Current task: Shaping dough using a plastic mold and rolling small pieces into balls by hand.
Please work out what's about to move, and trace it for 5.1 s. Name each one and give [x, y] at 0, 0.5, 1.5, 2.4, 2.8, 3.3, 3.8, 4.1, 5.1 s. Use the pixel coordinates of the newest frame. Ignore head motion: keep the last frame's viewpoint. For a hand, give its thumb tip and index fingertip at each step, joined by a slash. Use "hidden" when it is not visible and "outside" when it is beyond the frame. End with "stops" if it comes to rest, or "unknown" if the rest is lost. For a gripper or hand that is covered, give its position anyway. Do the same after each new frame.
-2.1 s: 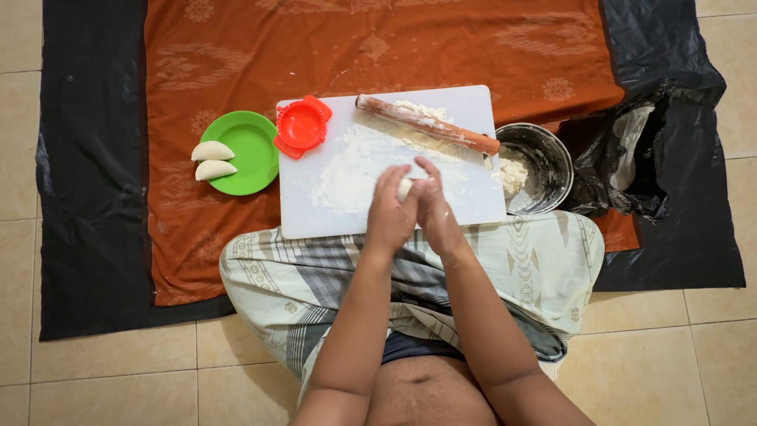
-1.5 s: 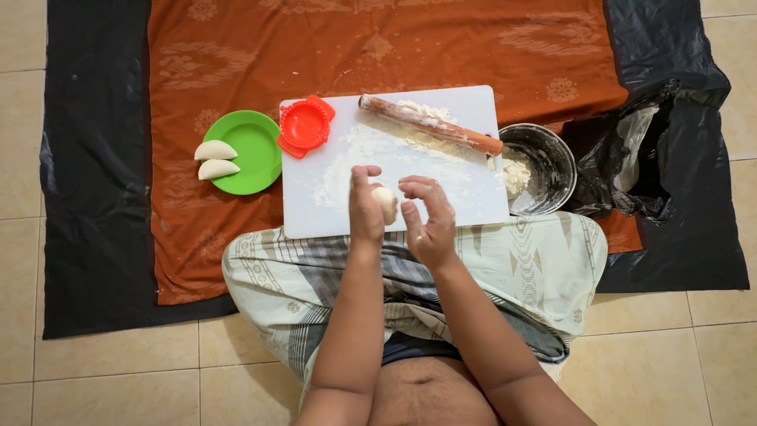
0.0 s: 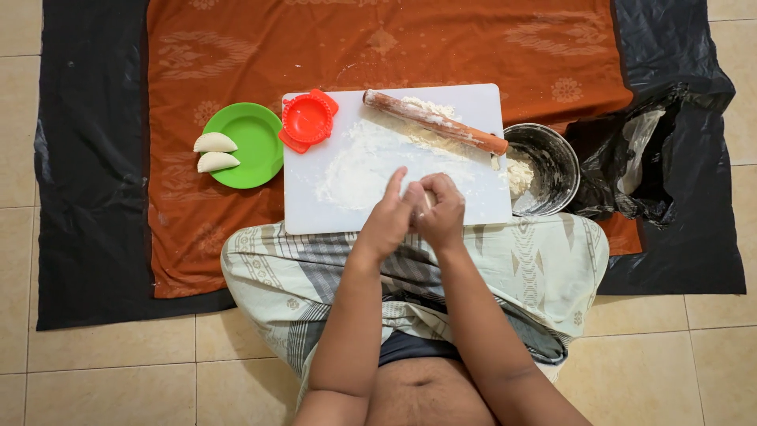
small white dough ball: [429, 201] [414, 192] [445, 199] [390, 205] [452, 195] [408, 184] [384, 209] [386, 207] [393, 203]
left hand: [425, 177]/[409, 170] [427, 190]/[410, 176] [410, 175]/[417, 173] [374, 173]/[401, 186] [412, 175]/[432, 164] [419, 177]/[412, 164] [369, 175]/[397, 192] [395, 176]/[404, 171] [393, 172]/[398, 178]
right hand: [413, 184]/[416, 193] [440, 176]/[420, 169] [422, 184]/[433, 196] [397, 212]/[393, 186] [440, 177]/[441, 180] [442, 186]/[427, 156] [415, 218]/[406, 188] [426, 190]/[409, 189] [441, 205]/[415, 170]

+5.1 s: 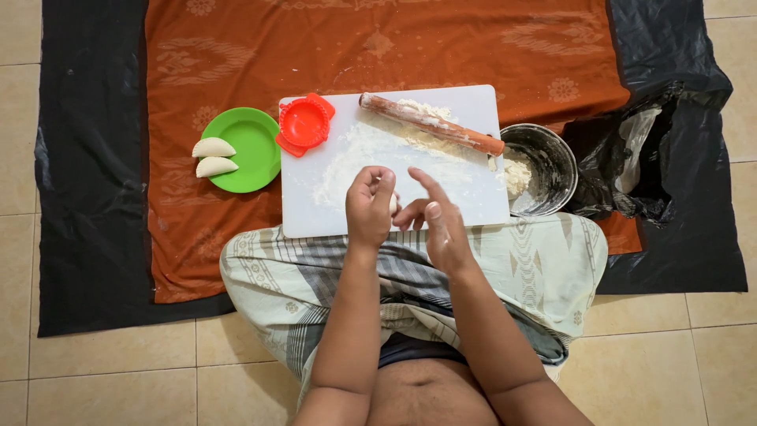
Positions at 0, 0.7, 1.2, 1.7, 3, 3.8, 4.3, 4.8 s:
small white dough ball: [389, 204] [419, 199] [439, 196] [377, 200] [377, 190] [448, 191] [412, 185] [388, 199]
left hand: [389, 173]/[394, 179] [393, 180]/[405, 161] [437, 192]/[423, 171] [398, 179]/[386, 184] [390, 181]/[381, 171] [418, 170]/[422, 164] [436, 173]/[414, 150] [381, 165]/[393, 176]
right hand: [436, 205]/[410, 171] [426, 191]/[430, 187] [462, 172]/[440, 174] [438, 200]/[407, 187] [432, 199]/[413, 165] [416, 187]/[438, 179] [462, 179]/[433, 147] [445, 196]/[423, 177]

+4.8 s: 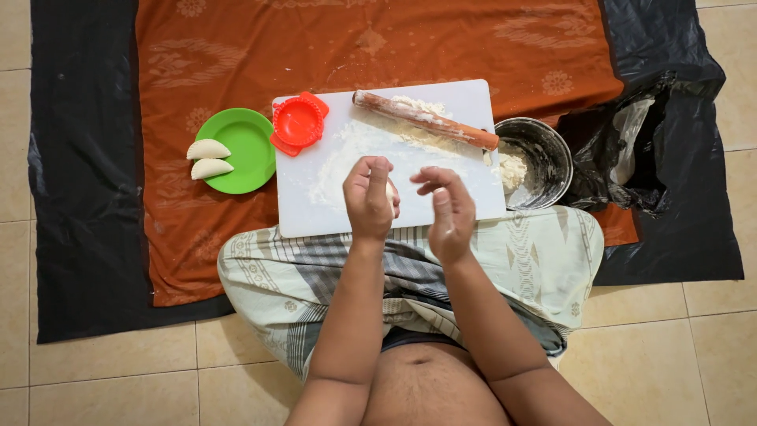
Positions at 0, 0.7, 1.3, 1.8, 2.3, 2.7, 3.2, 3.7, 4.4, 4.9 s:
small white dough ball: [386, 193] [452, 192] [383, 186] [416, 193] [445, 199] [375, 186] [399, 193] [443, 193] [373, 193] hidden
left hand: [378, 159]/[391, 170] [399, 161]/[411, 156] [373, 161]/[383, 170] [403, 161]/[394, 157] [426, 183]/[413, 171] [387, 170]/[386, 170] [386, 161]/[396, 170] [411, 177]/[405, 169] [366, 166]/[376, 178] [403, 173]/[401, 164]
right hand: [443, 189]/[420, 171] [422, 184]/[437, 190] [462, 181]/[428, 162] [417, 176]/[402, 183] [444, 171]/[436, 191] [437, 184]/[414, 155] [407, 200]/[393, 172] [409, 188]/[434, 187] [429, 188]/[411, 172] [419, 182]/[413, 181]

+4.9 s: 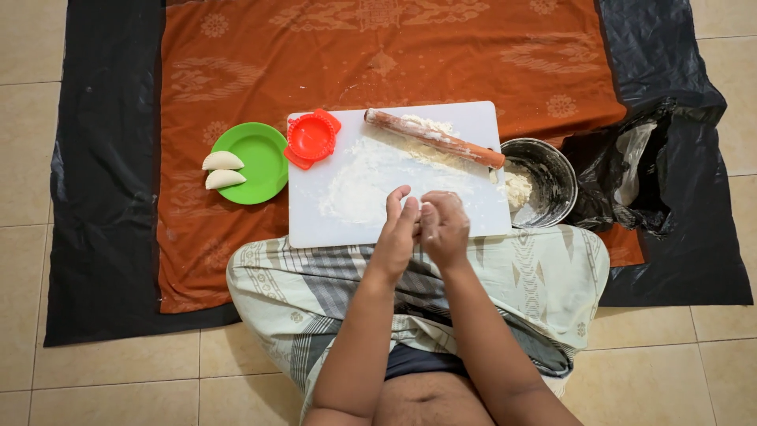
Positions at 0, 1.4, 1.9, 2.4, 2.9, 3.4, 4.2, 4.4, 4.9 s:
small white dough ball: hidden hidden [454, 219] [401, 207] [394, 225] [448, 210] [379, 204] [383, 213] [438, 220]
left hand: [411, 195]/[410, 186] [410, 192]/[403, 189] [404, 191]/[407, 186] [419, 196]/[403, 182] [383, 193]/[406, 207] [417, 200]/[430, 180] [363, 185]/[380, 182] [361, 185]/[384, 194] [424, 202]/[424, 189]
right hand: [427, 204]/[421, 203] [416, 210]/[410, 204] [418, 216]/[443, 213] [449, 208]/[418, 182] [428, 228]/[413, 207] [430, 199]/[439, 199] [444, 216]/[415, 180] [424, 214]/[407, 202] [446, 196]/[426, 209]

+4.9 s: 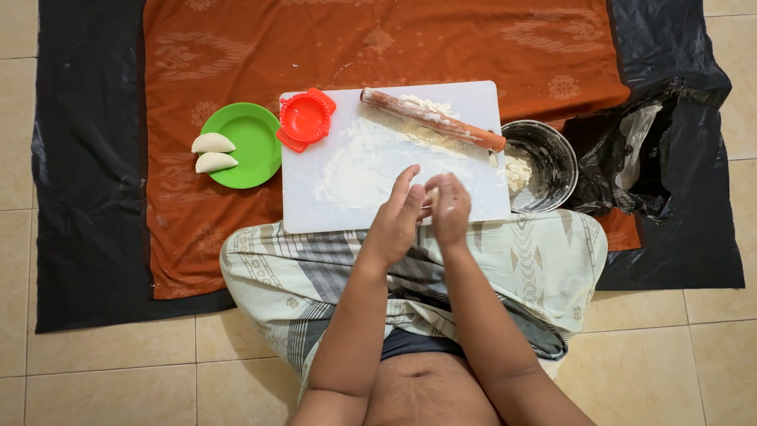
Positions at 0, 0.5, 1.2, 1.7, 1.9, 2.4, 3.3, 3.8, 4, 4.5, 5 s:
small white dough ball: [433, 199] [434, 194] [401, 202] [457, 201] [449, 202] [351, 194] [459, 198] [385, 186] [366, 195] [409, 195] [445, 195]
left hand: [420, 182]/[419, 167] [427, 182]/[422, 172] [383, 167]/[409, 182] [431, 188]/[421, 176] [438, 190]/[425, 176] [356, 173]/[360, 176] [422, 188]/[417, 165] [404, 174]/[389, 161] [377, 169]/[383, 189] [416, 178]/[392, 169] [425, 184]/[409, 174]
right hand: [442, 174]/[421, 187] [456, 169]/[440, 156] [438, 198]/[421, 173] [444, 177]/[444, 198] [458, 173]/[443, 193] [419, 198]/[387, 170] [434, 185]/[446, 201] [447, 184]/[420, 150] [428, 188]/[416, 172] [409, 189]/[398, 190] [420, 186]/[437, 190]

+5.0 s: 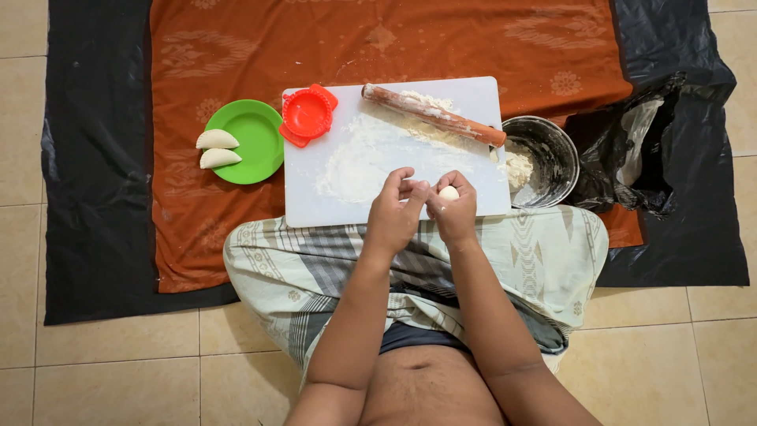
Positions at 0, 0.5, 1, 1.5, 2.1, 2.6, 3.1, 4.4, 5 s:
small white dough ball: [448, 195] [383, 184] [380, 201] [421, 193] [429, 197] [362, 191] hidden [389, 207] [448, 199]
left hand: [429, 183]/[413, 174] [398, 170]/[384, 157] [356, 172]/[384, 182] [417, 173]/[396, 164] [422, 181]/[413, 171] [378, 166]/[368, 167] [408, 177]/[402, 169] [371, 168]/[394, 174] [425, 181]/[418, 173]
right hand: [424, 186]/[441, 191] [430, 189]/[408, 160] [403, 206]/[396, 180] [421, 190]/[411, 185] [451, 181]/[430, 168] [442, 200]/[418, 162] [423, 185]/[413, 186] [401, 200]/[398, 176] [473, 169]/[454, 162]

